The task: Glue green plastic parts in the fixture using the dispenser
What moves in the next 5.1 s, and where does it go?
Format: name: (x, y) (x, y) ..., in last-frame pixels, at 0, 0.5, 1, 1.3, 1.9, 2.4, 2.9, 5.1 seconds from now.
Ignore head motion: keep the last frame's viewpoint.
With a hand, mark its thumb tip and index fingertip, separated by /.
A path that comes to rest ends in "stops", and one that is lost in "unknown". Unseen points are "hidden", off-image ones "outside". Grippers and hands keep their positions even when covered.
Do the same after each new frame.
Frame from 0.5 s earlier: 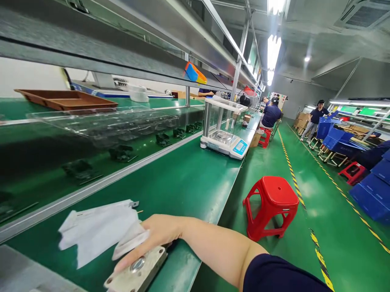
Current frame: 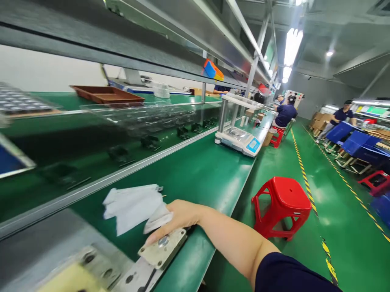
white wiping cloth: (158, 218) (171, 215) (173, 214) (172, 216) (170, 217) (170, 218) (170, 218) (188, 200)
right hand: (147, 256)/(156, 233) (163, 239)/(170, 226) (163, 238)/(177, 221) (163, 240)/(179, 223) (159, 243)/(179, 225) (158, 245)/(177, 227) (157, 245)/(176, 229) (174, 211)/(182, 206)

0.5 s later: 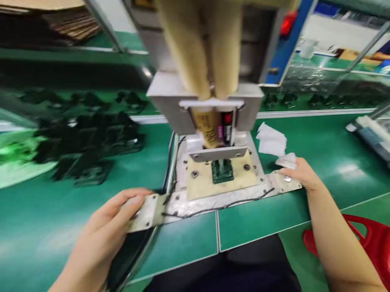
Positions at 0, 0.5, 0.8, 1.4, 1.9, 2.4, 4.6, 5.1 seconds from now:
white wiping cloth: (286, 161) (288, 161) (287, 161) (286, 161) (287, 162) (287, 161) (296, 160) (294, 159)
green plastic part: (222, 170) (222, 170) (222, 170) (222, 170) (222, 170) (220, 181) hidden hidden
right hand: (278, 171)/(278, 166) (279, 171)/(284, 168) (279, 172)/(285, 169) (276, 171)/(285, 171) (276, 172)/(284, 171) (275, 171)/(283, 171) (284, 159)/(286, 159) (284, 158)/(283, 159)

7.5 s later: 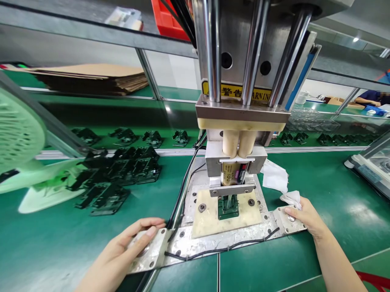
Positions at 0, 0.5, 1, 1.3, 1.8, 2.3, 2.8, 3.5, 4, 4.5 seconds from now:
white wiping cloth: (291, 199) (291, 199) (291, 198) (291, 199) (291, 198) (291, 199) (292, 199) (294, 199) (296, 198) outside
green plastic part: (229, 207) (229, 207) (229, 207) (229, 207) (229, 207) (229, 207) (229, 207) (229, 207) (219, 237) (234, 288)
left hand: (156, 227)/(163, 224) (155, 227)/(162, 226) (157, 225)/(162, 224) (157, 225)/(164, 225) (156, 225)/(163, 225) (158, 225)/(163, 226) (162, 221)/(163, 224) (227, 219)/(218, 189) (233, 215)/(216, 234) outside/(236, 254)
right hand: (283, 208)/(280, 199) (283, 208)/(280, 200) (283, 208)/(281, 201) (283, 208)/(281, 201) (283, 208)/(281, 200) (284, 208)/(281, 200) (283, 208)/(281, 200) (284, 209)/(284, 202) (285, 207)/(288, 202) outside

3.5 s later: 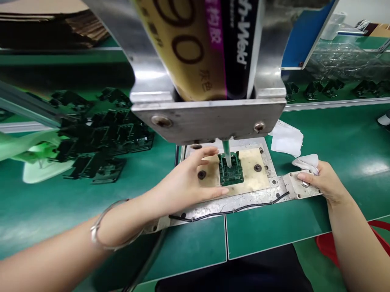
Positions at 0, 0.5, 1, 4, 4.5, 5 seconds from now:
white wiping cloth: (307, 163) (309, 162) outside (312, 160) (311, 160) (306, 165)
green plastic part: (231, 169) (219, 205) (240, 255) hidden hidden hidden
green plastic part: hidden hidden hidden (208, 206) (229, 169) (230, 173)
left hand: (227, 187)/(216, 154) (233, 185)/(216, 202) (230, 285)/(236, 229) (202, 192)/(209, 176) (232, 179)/(224, 155) (154, 198)/(166, 187)
right hand: (294, 173)/(293, 166) (295, 171)/(298, 165) (258, 271)/outside (299, 158)/(297, 159) (300, 158)/(297, 162) (295, 181)/(291, 167)

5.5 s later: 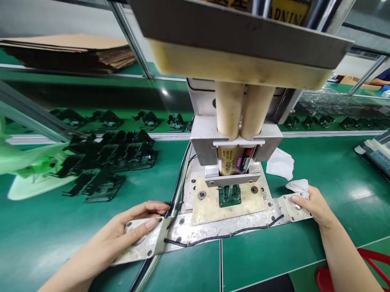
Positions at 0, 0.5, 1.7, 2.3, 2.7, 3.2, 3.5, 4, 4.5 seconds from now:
white wiping cloth: (298, 187) (298, 188) (298, 188) (298, 187) (299, 187) (299, 187) (300, 187) (299, 186) (312, 188)
green plastic part: (230, 195) (230, 195) (230, 195) (230, 195) (230, 195) (230, 195) (230, 195) (231, 189) (220, 234)
left hand: (160, 218)/(167, 211) (161, 219)/(167, 211) (163, 218)/(167, 212) (162, 218)/(168, 211) (158, 213)/(165, 208) (158, 217)/(164, 209) (158, 217)/(158, 204) (237, 200)/(227, 177) (233, 224)/(225, 214)
right hand: (289, 196)/(285, 188) (290, 194)/(287, 189) (290, 193)/(288, 189) (290, 193)/(288, 190) (289, 193)/(289, 191) (290, 193)/(290, 191) (290, 193)/(290, 191) (289, 194)/(292, 194) (298, 191)/(302, 190)

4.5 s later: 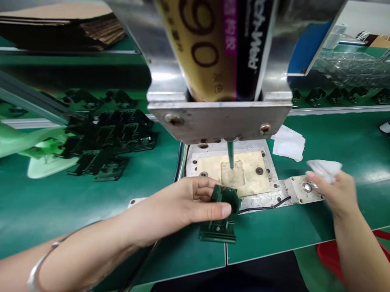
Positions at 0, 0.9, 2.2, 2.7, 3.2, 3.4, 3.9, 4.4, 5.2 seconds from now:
white wiping cloth: (324, 170) (266, 269) (316, 169) (316, 169) (316, 168) (316, 168) (318, 168) (311, 172) (312, 172)
green plastic part: (220, 214) (236, 253) hidden hidden hidden hidden hidden hidden hidden
green plastic part: hidden hidden hidden hidden hidden (220, 198) (232, 172) stops
left hand: (233, 206)/(226, 194) (227, 286)/(227, 238) unknown
right hand: (308, 173)/(312, 172) (261, 255)/(263, 284) (303, 167)/(303, 172) (303, 166)/(302, 171) (303, 167)/(302, 172) (304, 167)/(303, 170) (305, 167)/(302, 170) (298, 181)/(297, 173) (300, 179)/(297, 171)

